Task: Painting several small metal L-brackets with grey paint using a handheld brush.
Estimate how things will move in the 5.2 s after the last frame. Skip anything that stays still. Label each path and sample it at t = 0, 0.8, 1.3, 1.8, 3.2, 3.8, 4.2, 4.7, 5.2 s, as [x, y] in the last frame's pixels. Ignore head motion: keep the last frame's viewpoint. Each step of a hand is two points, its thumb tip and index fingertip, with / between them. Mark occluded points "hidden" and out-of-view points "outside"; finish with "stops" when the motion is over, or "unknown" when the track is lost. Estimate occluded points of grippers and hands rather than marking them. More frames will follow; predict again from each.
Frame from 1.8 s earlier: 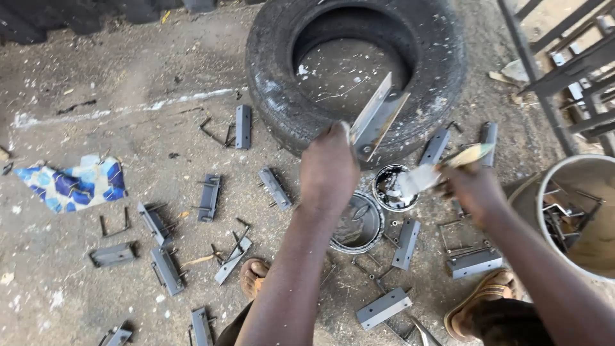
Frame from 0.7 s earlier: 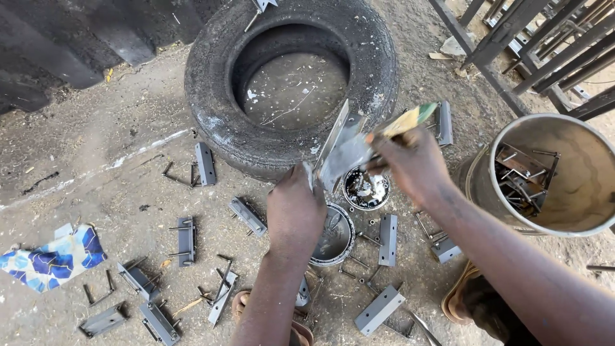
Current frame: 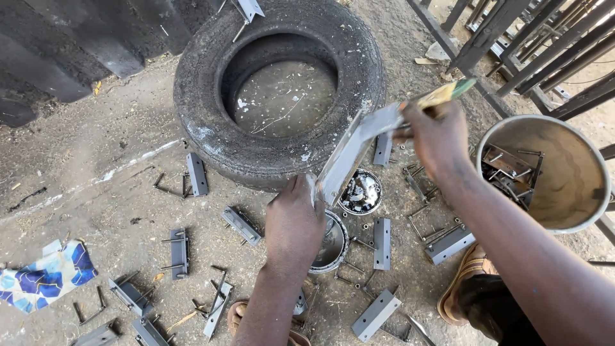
paintbrush with yellow and green handle: [418, 106] [433, 96] [429, 101] [407, 123] [377, 173] [428, 119] [456, 101] [384, 174] [420, 135]
metal L-bracket with holes: [343, 160] [343, 154] [336, 150] [336, 150] [333, 156] [341, 159] [361, 165] [345, 157] [336, 160]
left hand: [316, 199]/[311, 194] [309, 193]/[309, 185] [307, 191]/[304, 182] [309, 192]/[304, 182] [307, 183]/[307, 182] [310, 188]/[309, 185] [319, 197]/[318, 189] [311, 185]/[312, 187] [305, 190]/[300, 185]
right hand: [412, 110]/[408, 107] [429, 94]/[427, 96] [418, 101]/[417, 105] [403, 129]/[400, 118] [368, 173]/[367, 165] [414, 125]/[417, 119] [448, 105]/[453, 97] [370, 175]/[367, 171] [405, 139]/[408, 132]

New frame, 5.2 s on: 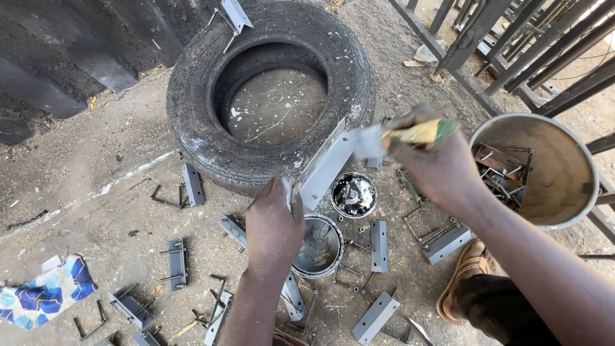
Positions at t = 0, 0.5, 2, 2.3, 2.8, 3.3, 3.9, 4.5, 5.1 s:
paintbrush with yellow and green handle: [402, 137] [444, 106] [390, 155] [381, 206] [365, 252] [384, 232] [388, 203] [306, 199] [319, 192]
metal L-bracket with holes: [325, 165] [338, 173] [273, 171] [262, 159] [267, 157] [266, 162] [266, 164] [289, 181] [307, 212]
left hand: [295, 196]/[290, 191] [297, 202]/[295, 191] [248, 200]/[260, 205] [242, 194]/[250, 199] [245, 195]/[252, 197] [255, 197]/[255, 199] [248, 192]/[262, 193] [281, 198]/[298, 201] [299, 206]/[298, 200]
right hand: [387, 143]/[391, 135] [431, 105]/[429, 107] [383, 167]/[389, 170] [372, 218]/[376, 223] [360, 259]/[361, 261] [373, 238]/[373, 242] [371, 207]/[370, 207] [304, 192]/[299, 194] [326, 202]/[317, 188]

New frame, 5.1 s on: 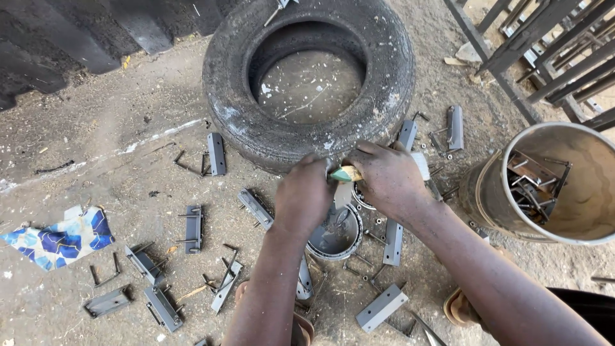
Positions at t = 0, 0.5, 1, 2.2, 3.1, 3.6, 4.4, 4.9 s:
paintbrush with yellow and green handle: [357, 172] [353, 174] [386, 231] [445, 154] [409, 169] [383, 169] [385, 171] [392, 175]
metal L-bracket with holes: [343, 190] [342, 196] [343, 174] [352, 180] [347, 181] [353, 184] [345, 177] [348, 160]
square U-bolt with flat bar: [375, 237] [375, 237] [373, 237] [393, 156] [362, 176] [352, 184] [346, 179] [342, 159]
left hand: [336, 183]/[335, 177] [329, 188]/[328, 183] [310, 164]/[311, 165] [317, 156]/[321, 168] [315, 157]/[319, 166] [324, 156]/[326, 165] [316, 161]/[324, 171] [301, 164]/[309, 168]
right hand: [363, 183]/[356, 168] [353, 177]/[346, 169] [372, 241]/[380, 247] [419, 149]/[398, 147] [375, 171]/[364, 167] [360, 176]/[369, 161] [362, 170]/[371, 167] [366, 179]/[368, 169]

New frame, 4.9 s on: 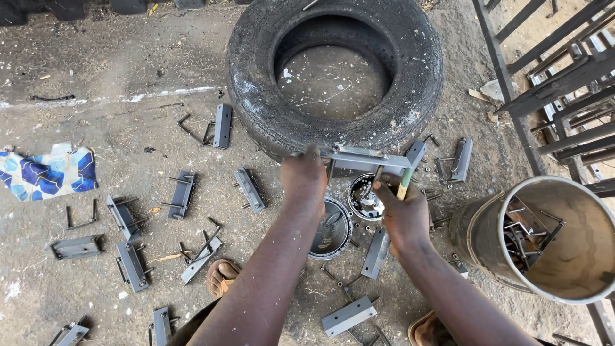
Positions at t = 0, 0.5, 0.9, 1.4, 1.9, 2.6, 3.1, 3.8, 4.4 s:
paintbrush with yellow and green handle: [404, 187] [389, 186] [412, 194] [435, 186] [437, 184] [454, 181] [477, 170] [425, 184] [466, 200]
metal L-bracket with holes: [363, 161] [358, 172] [386, 200] [390, 180] [388, 165] [409, 161] [420, 144] [389, 176] [345, 169]
square U-bolt with flat bar: [359, 160] [355, 164] [375, 198] [383, 177] [383, 162] [389, 169] [402, 149] [380, 182] [392, 196]
left hand: [315, 155]/[321, 161] [313, 155]/[325, 164] [355, 177]/[351, 191] [390, 198]/[386, 210] [369, 184]/[368, 187] [356, 159]/[347, 164] [371, 161]/[380, 157] [378, 182]/[375, 194] [329, 177]/[342, 173]
right hand: [377, 184]/[380, 176] [377, 186]/[389, 198] [398, 203]/[411, 214] [420, 194]/[423, 208] [418, 186]/[417, 192] [440, 171]/[437, 167] [447, 159]/[448, 154] [415, 187]/[418, 178] [433, 217]/[426, 215]

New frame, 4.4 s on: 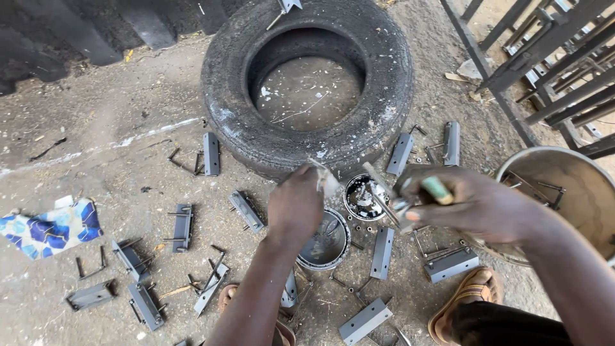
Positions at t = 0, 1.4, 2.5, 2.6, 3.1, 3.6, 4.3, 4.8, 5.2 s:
paintbrush with yellow and green handle: [440, 193] [391, 201] [415, 167] [392, 190] [352, 223] [327, 226] [328, 233] [390, 182] [392, 164]
metal L-bracket with holes: [325, 180] [345, 197] [331, 163] [326, 166] [288, 181] [274, 177] [282, 163] [301, 158] [331, 177]
square U-bolt with flat bar: [384, 195] [401, 284] stops
left hand: [310, 190]/[323, 184] [358, 202]/[351, 212] [300, 176]/[295, 179] [297, 174]/[291, 180] [271, 190]/[266, 194] [260, 186]/[259, 191] [258, 169]/[260, 169] [272, 171]/[275, 168] [296, 182]/[295, 181]
right hand: [411, 216]/[406, 213] [372, 206]/[378, 197] [417, 170]/[413, 169] [393, 194]/[389, 182] [344, 228]/[350, 210] [325, 234]/[336, 240] [328, 245]/[335, 246] [383, 188]/[384, 169] [385, 175]/[384, 151]

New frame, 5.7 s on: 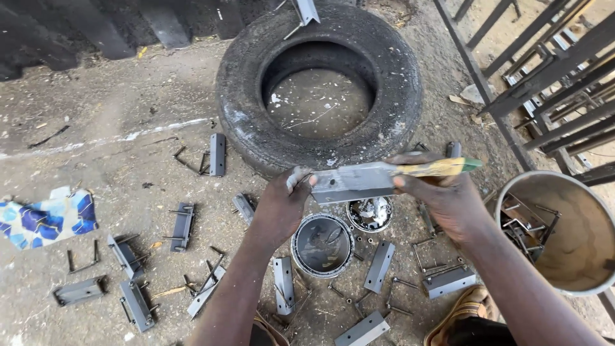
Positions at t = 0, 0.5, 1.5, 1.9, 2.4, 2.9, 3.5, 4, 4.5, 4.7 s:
paintbrush with yellow and green handle: [408, 173] [420, 167] [484, 147] [476, 149] [437, 159] [425, 163] [430, 163] [479, 148] [458, 159] [420, 169]
metal L-bracket with holes: [351, 185] [355, 181] [352, 175] [354, 175] [362, 180] [366, 189] [368, 191] [362, 186] [349, 173] [344, 151]
left hand: [311, 181]/[316, 181] [311, 181]/[316, 178] [296, 172]/[304, 168] [298, 168]/[306, 162] [319, 172]/[321, 173] [326, 177]/[325, 174] [326, 180]/[332, 181] [308, 181]/[317, 179] [289, 164]/[300, 165] [293, 162]/[299, 164]
right hand: [398, 185]/[398, 165] [409, 179]/[409, 158] [462, 157]/[469, 142] [455, 159]/[461, 139] [425, 172]/[417, 152] [406, 176]/[408, 163] [410, 174]/[408, 162] [467, 153]/[467, 141] [457, 169]/[455, 151] [425, 170]/[417, 166]

